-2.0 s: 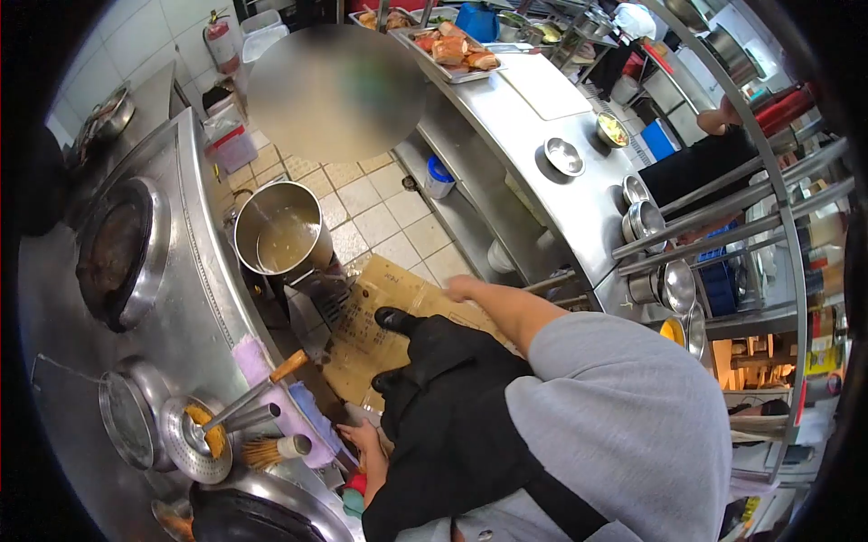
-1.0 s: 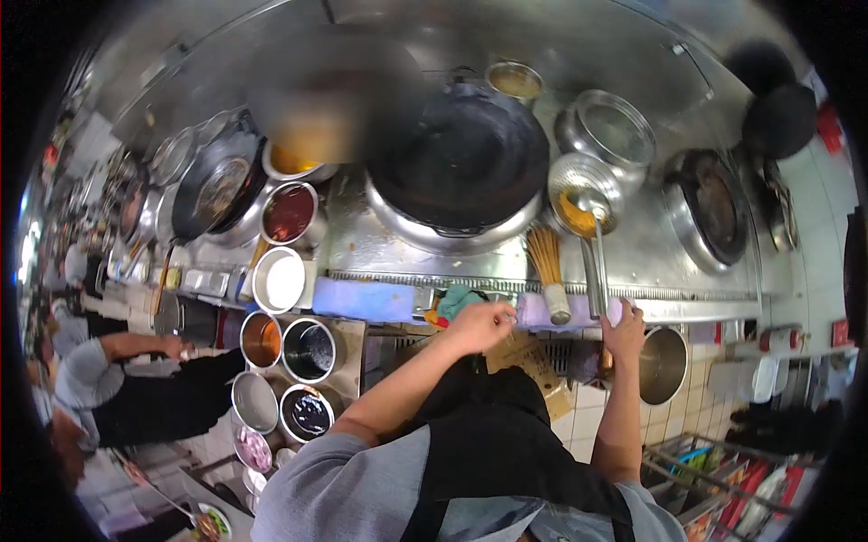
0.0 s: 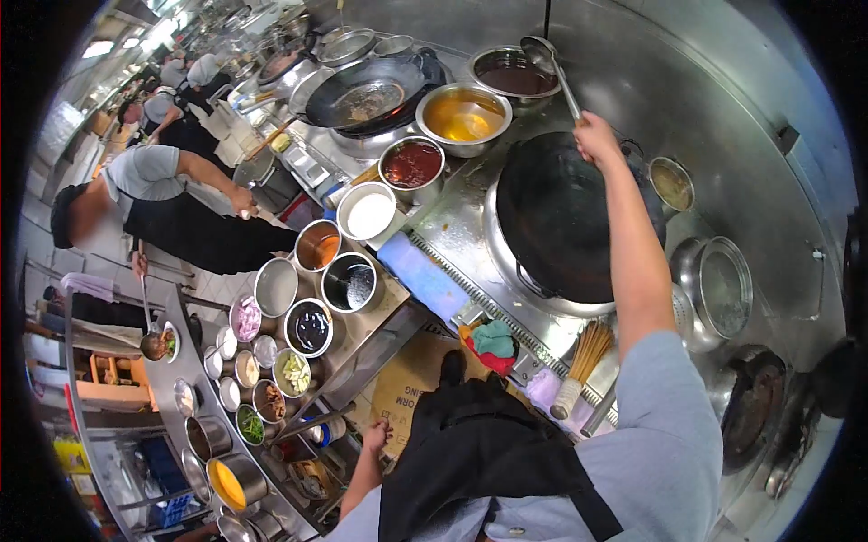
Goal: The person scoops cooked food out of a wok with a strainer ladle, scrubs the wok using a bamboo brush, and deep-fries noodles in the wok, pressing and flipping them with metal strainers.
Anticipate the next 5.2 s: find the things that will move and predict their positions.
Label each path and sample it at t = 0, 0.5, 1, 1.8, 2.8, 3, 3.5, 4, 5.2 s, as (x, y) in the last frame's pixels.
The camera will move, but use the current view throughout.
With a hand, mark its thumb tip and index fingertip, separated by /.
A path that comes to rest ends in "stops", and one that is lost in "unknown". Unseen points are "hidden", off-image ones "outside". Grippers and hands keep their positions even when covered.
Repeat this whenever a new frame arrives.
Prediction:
long steel ladle with wooden handle: (563, 84) (538, 83) (612, 156) (597, 175) (572, 79) (599, 149) (615, 240) (513, 80) (620, 245)
left hand: (386, 421)/(389, 424) (389, 452)/(395, 455) (378, 365)/(381, 365) (378, 382)/(378, 385) (367, 396)/(368, 396) (378, 394)/(379, 391) (379, 384)/(380, 387) (374, 399)/(378, 401) (385, 385)/(388, 386)
right hand: (577, 130)/(574, 127) (560, 79)/(565, 81) (634, 185)/(635, 188) (575, 245)/(589, 222) (586, 83)/(587, 86) (606, 175)/(611, 182) (593, 313)/(607, 289) (502, 90)/(497, 88) (627, 285)/(624, 286)

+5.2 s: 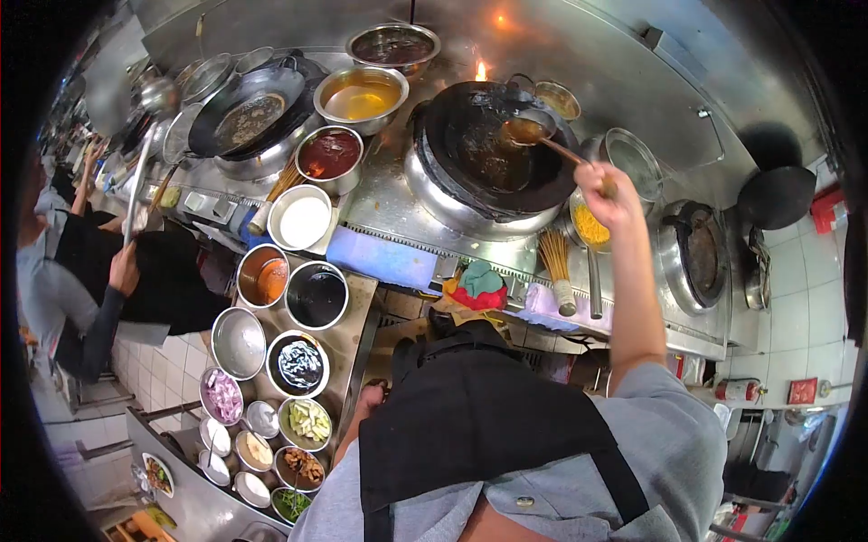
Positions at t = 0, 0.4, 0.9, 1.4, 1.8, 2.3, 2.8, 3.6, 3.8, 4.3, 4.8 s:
long steel ladle with wooden handle: (559, 150) (536, 75) (411, 47) (477, 14) (543, 95) (569, 118) (423, 29) (518, 50) (550, 112) (544, 86) (410, 49)
left hand: (387, 388)/(390, 388) (387, 400)/(387, 403) (396, 431)/(400, 432) (373, 405)/(381, 405) (381, 377)/(381, 378) (382, 391)/(386, 393) (391, 401)/(395, 402) (380, 387)/(383, 390) (385, 374)/(387, 374) (383, 380)/(387, 384) (394, 403)/(397, 406)
right hand: (597, 165)/(595, 167) (561, 136)/(562, 117) (414, 48)/(419, 44) (509, 17)/(511, 18) (585, 110)/(585, 113) (592, 177)/(592, 164) (426, 56)/(422, 58) (558, 56)/(559, 59) (590, 125)/(588, 127) (572, 142)/(570, 125) (411, 48)/(413, 47)

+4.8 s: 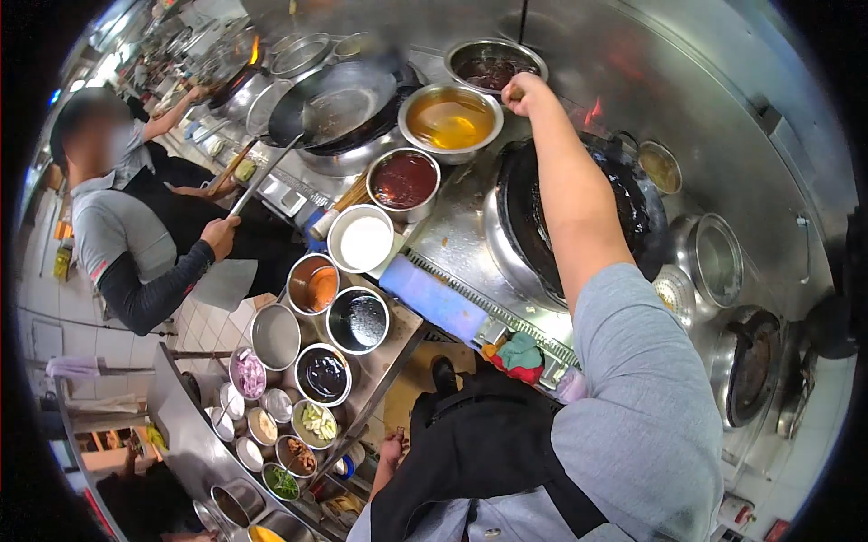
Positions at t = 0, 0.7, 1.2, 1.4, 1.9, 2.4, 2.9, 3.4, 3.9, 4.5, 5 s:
long steel ladle with wooden handle: (507, 84) (619, 131) (657, 302) (676, 316) (671, 420) (691, 445) (710, 443) (710, 419) (745, 459) (724, 466) (679, 438)
perforated steel strainer with corn: (673, 295) (673, 295) (673, 295) (673, 295) (673, 295) (659, 318) (654, 336) (665, 358) (694, 322) (676, 339) (660, 331)
left hand: (402, 432)/(404, 435) (387, 410)/(391, 411) (405, 412)/(408, 411) (403, 401)/(405, 404) (447, 422)/(442, 424) (626, 420)/(619, 418) (631, 416)/(627, 420) (625, 443)/(621, 443) (629, 434)/(626, 434) (647, 424)/(643, 425) (635, 410)/(633, 419)
right hand: (508, 83)/(511, 82) (662, 152)/(662, 155) (644, 367)/(653, 346) (638, 392)/(656, 370) (632, 449)/(652, 445) (663, 476)/(667, 464) (666, 493)/(680, 482) (689, 465)/(688, 453) (708, 510)/(714, 491) (685, 516)/(692, 500) (633, 471)/(653, 464)

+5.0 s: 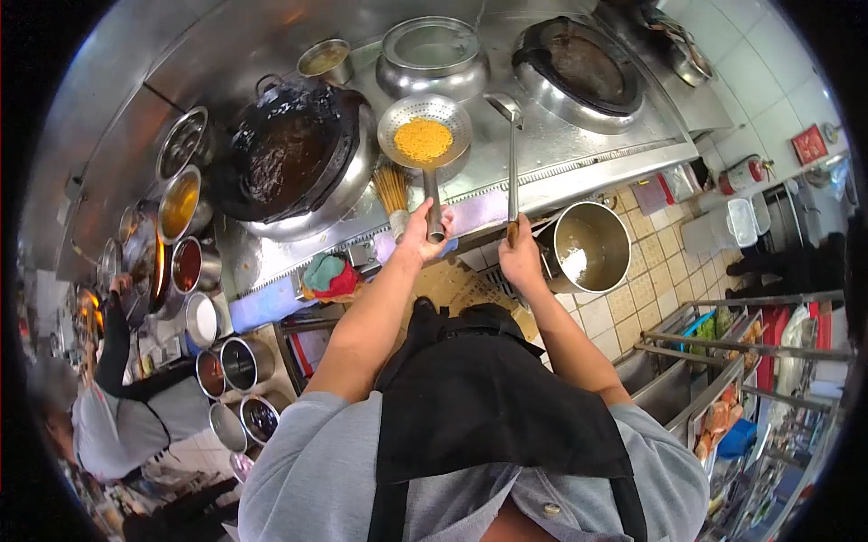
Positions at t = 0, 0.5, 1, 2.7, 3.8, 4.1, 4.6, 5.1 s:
long steel ladle with wooden handle: (513, 169) (495, 189) stops
left hand: (435, 201)/(446, 209) (373, 399)/(369, 401) (369, 353)/(367, 357) (427, 381)/(425, 375) (412, 394)/(410, 388) (411, 386)/(402, 390) (357, 359)/(357, 357) (358, 361)/(357, 361)
right hand: (507, 242)/(525, 214) (488, 235)/(501, 218) (514, 289)/(515, 289) (658, 439)/(651, 433) (685, 528)/(666, 541) (505, 382)/(508, 385) (503, 360)/(503, 361) (452, 323)/(454, 326)

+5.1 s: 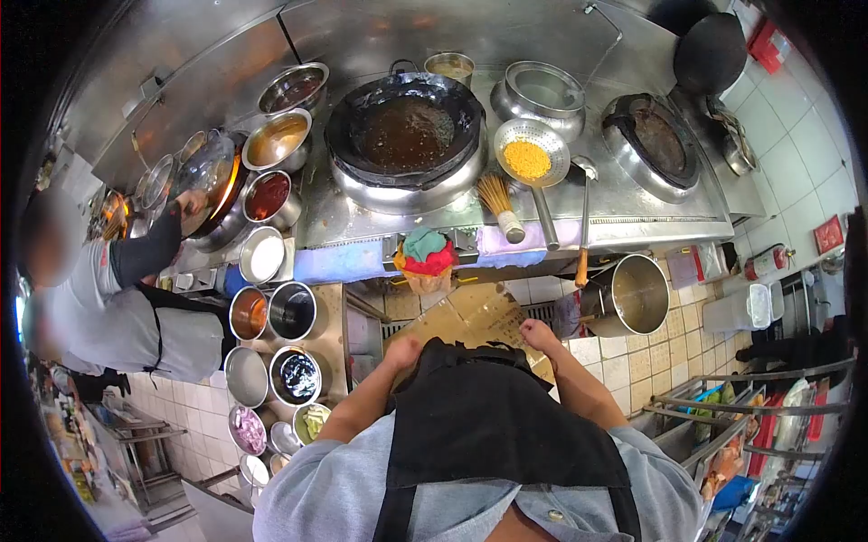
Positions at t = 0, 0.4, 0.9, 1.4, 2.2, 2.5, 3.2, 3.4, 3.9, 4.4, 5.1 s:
left hand: (419, 345)/(416, 345) (421, 176)/(414, 175) (424, 169)/(418, 172) (464, 331)/(461, 324) (425, 334)/(416, 342) (421, 339)/(412, 352) (406, 230)/(401, 233) (412, 172)/(413, 166) (412, 173)/(410, 171) (440, 239)/(442, 225) (392, 349)/(389, 353)
right hand: (522, 327)/(522, 331) (541, 358)/(542, 362) (544, 392)/(542, 397) (539, 362)/(538, 366) (537, 358)/(535, 361) (538, 362)/(536, 364) (536, 360)/(533, 363) (538, 357)/(535, 360) (548, 385)/(545, 389) (540, 371)/(537, 374) (532, 349)/(530, 353)

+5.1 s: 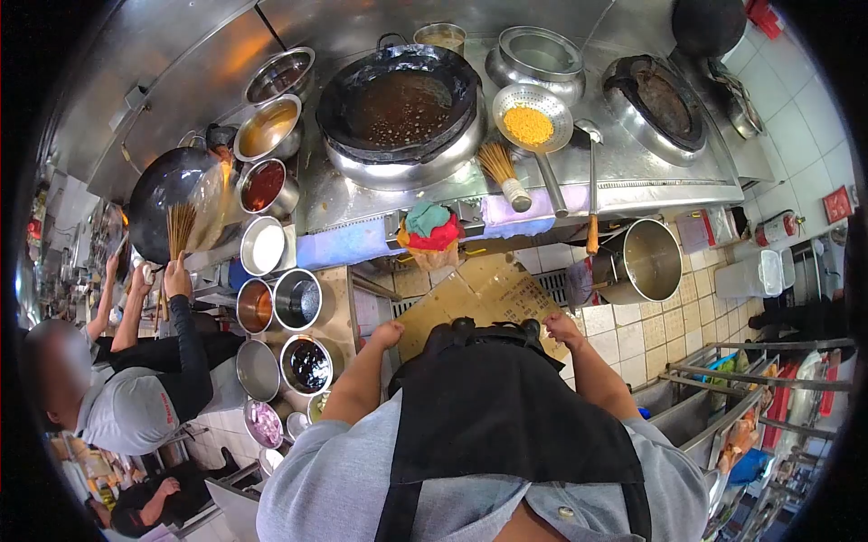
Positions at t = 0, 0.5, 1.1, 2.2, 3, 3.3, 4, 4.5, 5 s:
left hand: (403, 329)/(401, 333) (430, 325)/(425, 330) (421, 325)/(419, 328) (421, 323)/(418, 328) (419, 325)/(417, 329) (422, 312)/(416, 314) (494, 280)/(491, 283) (471, 295)/(468, 295) (474, 291)/(471, 292)
right hand: (545, 320)/(543, 325) (552, 333)/(549, 337) (547, 331)/(545, 334) (548, 336)/(545, 339) (549, 336)/(547, 340) (549, 337)/(550, 339) (537, 403)/(536, 401) (557, 380)/(557, 379) (558, 381)/(557, 381)

